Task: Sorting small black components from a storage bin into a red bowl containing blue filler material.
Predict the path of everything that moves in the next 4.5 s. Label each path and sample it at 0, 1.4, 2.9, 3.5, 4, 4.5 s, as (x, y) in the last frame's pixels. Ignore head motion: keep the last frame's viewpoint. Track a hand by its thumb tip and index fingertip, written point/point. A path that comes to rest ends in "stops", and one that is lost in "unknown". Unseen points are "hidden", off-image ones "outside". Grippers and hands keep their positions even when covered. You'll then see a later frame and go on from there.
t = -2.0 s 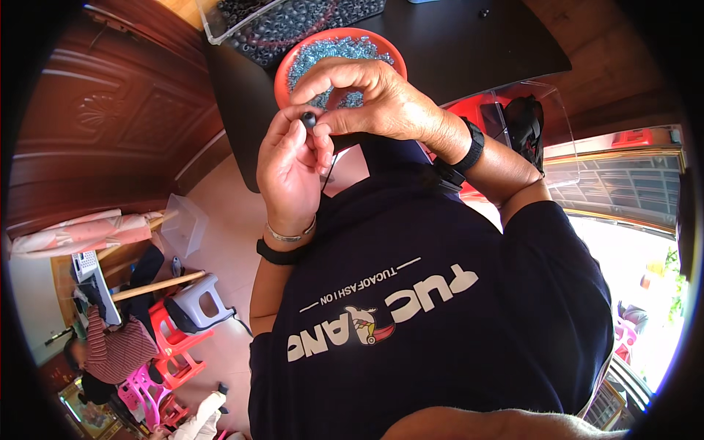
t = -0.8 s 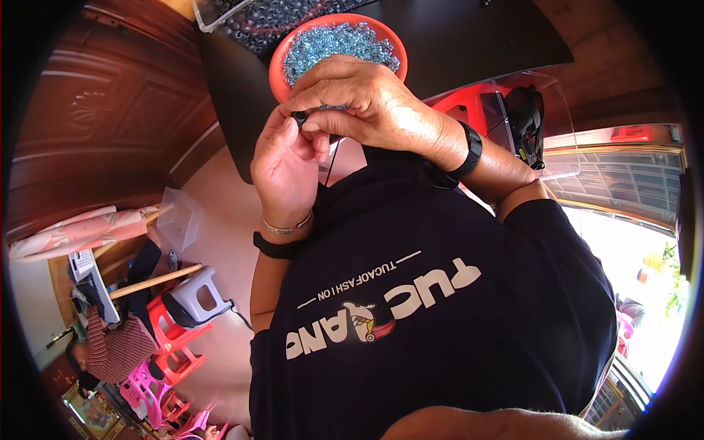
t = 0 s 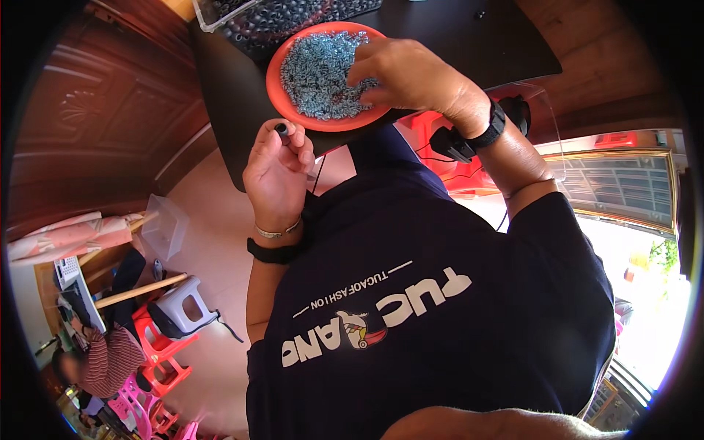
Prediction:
black rounded plastic shell: (282, 130) (310, 119) (238, 150) stops
left hand: (270, 133)/(288, 129) (304, 121)/(318, 115) (227, 149)/(245, 153) (224, 150)/(241, 152) stops
right hand: (364, 92)/(357, 81) (321, 122)/(317, 114) outside outside outside outside

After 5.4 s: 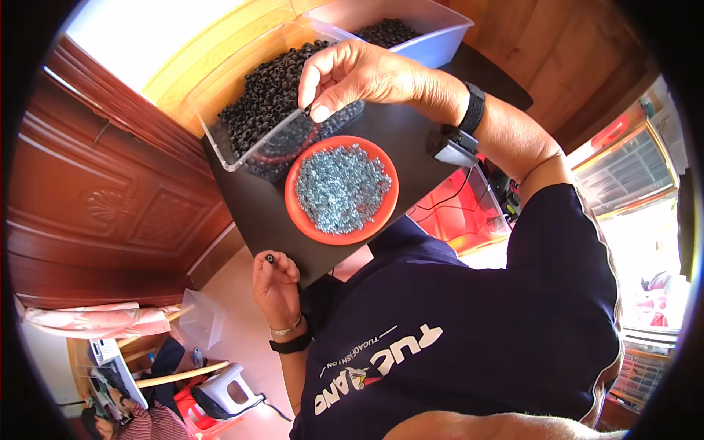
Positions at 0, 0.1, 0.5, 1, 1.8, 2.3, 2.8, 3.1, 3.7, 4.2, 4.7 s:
black rounded plastic shell: (269, 260) (274, 261) (298, 249) (296, 263) (316, 264) (320, 268) (328, 279) (330, 285) (332, 274) hidden hidden
small black plastic insert: (307, 111) (318, 140) (320, 241) (320, 250) (322, 259) (325, 264) hidden hidden hidden hidden hidden
left hand: (265, 263)/(274, 258) (268, 263)/(278, 256) (285, 258)/(302, 246) (283, 269)/(303, 258) (306, 267)/(320, 258) (313, 269)/(324, 262) (320, 280)/(332, 273) (322, 286)/(335, 279) (314, 274)/(329, 266) (288, 254)/(295, 253) (287, 250)/(294, 251)
right hand: (317, 118)/(303, 108) (328, 149)/(316, 139) (329, 245)/(318, 238) (328, 248)/(316, 245) (326, 259)/(323, 257) (329, 263)/(329, 262) (336, 281)/(309, 264) (339, 288)/(305, 273) (340, 287)/(325, 276) (374, 8)/outside (298, 59)/(296, 53)

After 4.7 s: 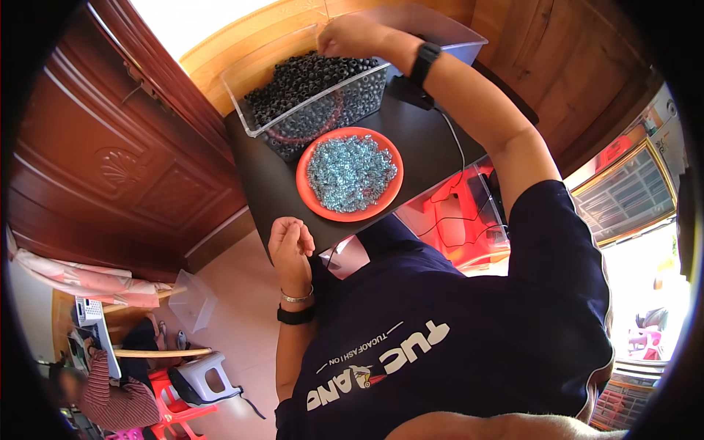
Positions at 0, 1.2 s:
left hand: (292, 223)/(298, 226) (294, 215)/(302, 212)
right hand: (328, 53)/(327, 49) (314, 105)/(306, 113)

